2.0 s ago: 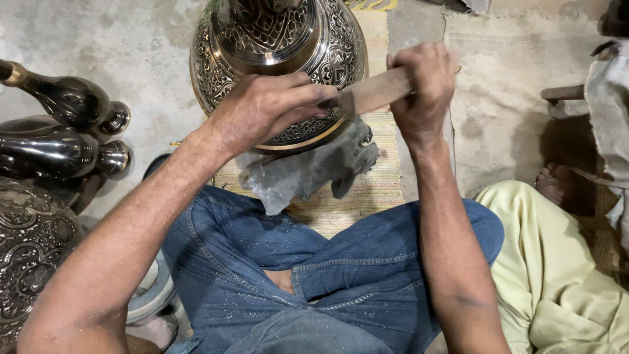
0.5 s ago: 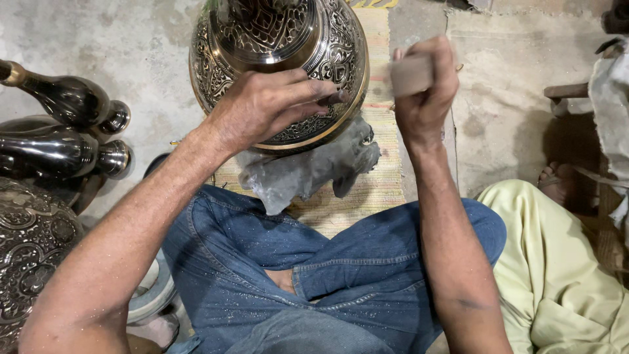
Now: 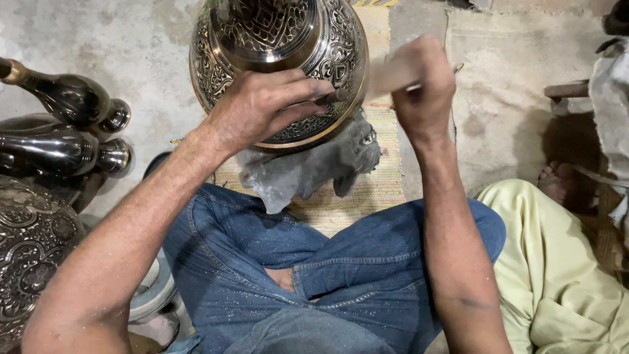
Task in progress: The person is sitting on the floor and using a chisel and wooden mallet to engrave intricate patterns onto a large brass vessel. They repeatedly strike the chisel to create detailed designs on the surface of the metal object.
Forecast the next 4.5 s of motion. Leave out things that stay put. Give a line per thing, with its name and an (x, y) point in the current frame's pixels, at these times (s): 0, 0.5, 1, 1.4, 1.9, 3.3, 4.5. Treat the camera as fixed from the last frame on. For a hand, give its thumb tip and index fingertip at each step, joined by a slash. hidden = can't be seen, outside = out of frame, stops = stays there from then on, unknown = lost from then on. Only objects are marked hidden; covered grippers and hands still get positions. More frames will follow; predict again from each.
wooden mallet stick: (405, 75) (389, 85) (394, 78) (399, 75) (414, 64) (406, 57) (398, 79)
metal chisel: (332, 95) (321, 99) (326, 96) (328, 94) (325, 90) (323, 86) hidden
left hand: (316, 117)/(327, 92) (314, 115)/(326, 90) (314, 116)/(323, 90) (314, 114)/(323, 89) (315, 112)/(326, 84) (316, 108)/(319, 84) (313, 104)/(311, 78)
right hand: (398, 64)/(403, 56) (398, 60)/(400, 63) (397, 63)/(402, 56) (403, 62)/(419, 48) (392, 72)/(408, 56) (393, 84)/(413, 44) (414, 84)/(410, 65)

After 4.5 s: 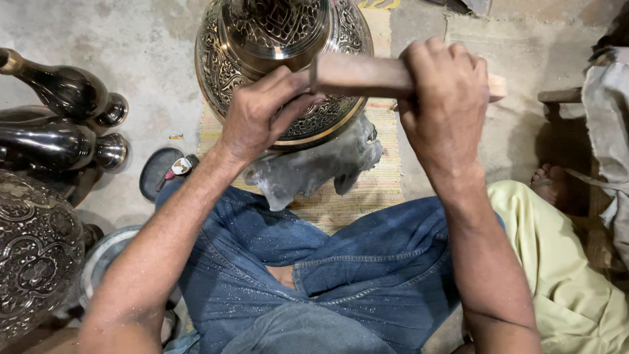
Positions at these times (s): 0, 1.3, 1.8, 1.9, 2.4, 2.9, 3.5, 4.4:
wooden mallet stick: (403, 79) (404, 65) (405, 61) (377, 50) (370, 44) (399, 51) (365, 57) (356, 62)
left hand: (317, 102)/(315, 77) (310, 96)/(303, 84) (306, 95)/(301, 88) (304, 98)/(298, 91) (303, 100)/(291, 86) (299, 100)/(290, 84) (296, 103)/(287, 91) (296, 107)/(283, 92)
right hand: (418, 84)/(415, 65) (404, 62)/(400, 41) (398, 54)/(397, 35) (395, 57)/(397, 31) (385, 52)/(390, 27) (399, 48)/(394, 39) (375, 53)/(377, 31) (367, 59)/(379, 43)

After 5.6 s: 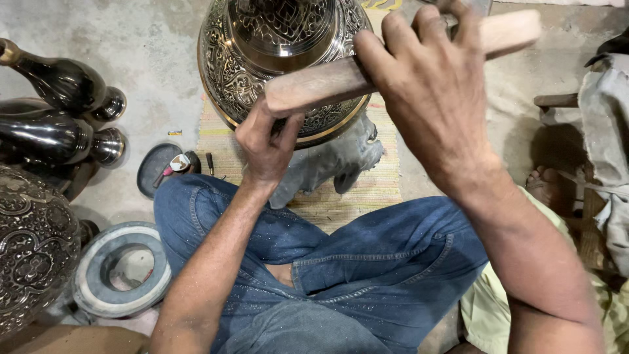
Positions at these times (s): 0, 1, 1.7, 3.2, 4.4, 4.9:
wooden mallet stick: (403, 65) (412, 64) (402, 70) (447, 117) (456, 138) (366, 202)
metal chisel: hidden hidden hidden (145, 118) (197, 117) (203, 114)
left hand: (303, 107)/(290, 95) (301, 109)/(288, 96) (301, 108)/(289, 90) (150, 107)/(133, 105) (200, 113)/(196, 111) (205, 111)/(203, 110)
right hand: (379, 53)/(384, 52) (384, 58)/(390, 58) (384, 58)/(387, 52) (414, 120)/(426, 120) (412, 137)/(430, 131) (412, 117)/(424, 91)

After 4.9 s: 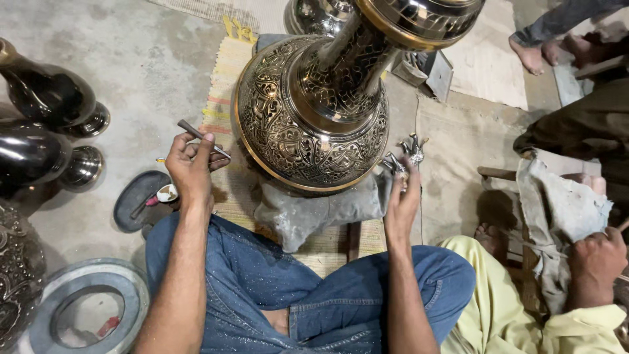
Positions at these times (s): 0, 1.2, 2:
metal chisel: (204, 140) (218, 141) (233, 122)
left hand: (208, 137)/(204, 135) (222, 138)/(220, 135) (239, 124)/(245, 129)
right hand: (397, 178)/(406, 159) (370, 154)/(373, 132) (368, 34)/outside

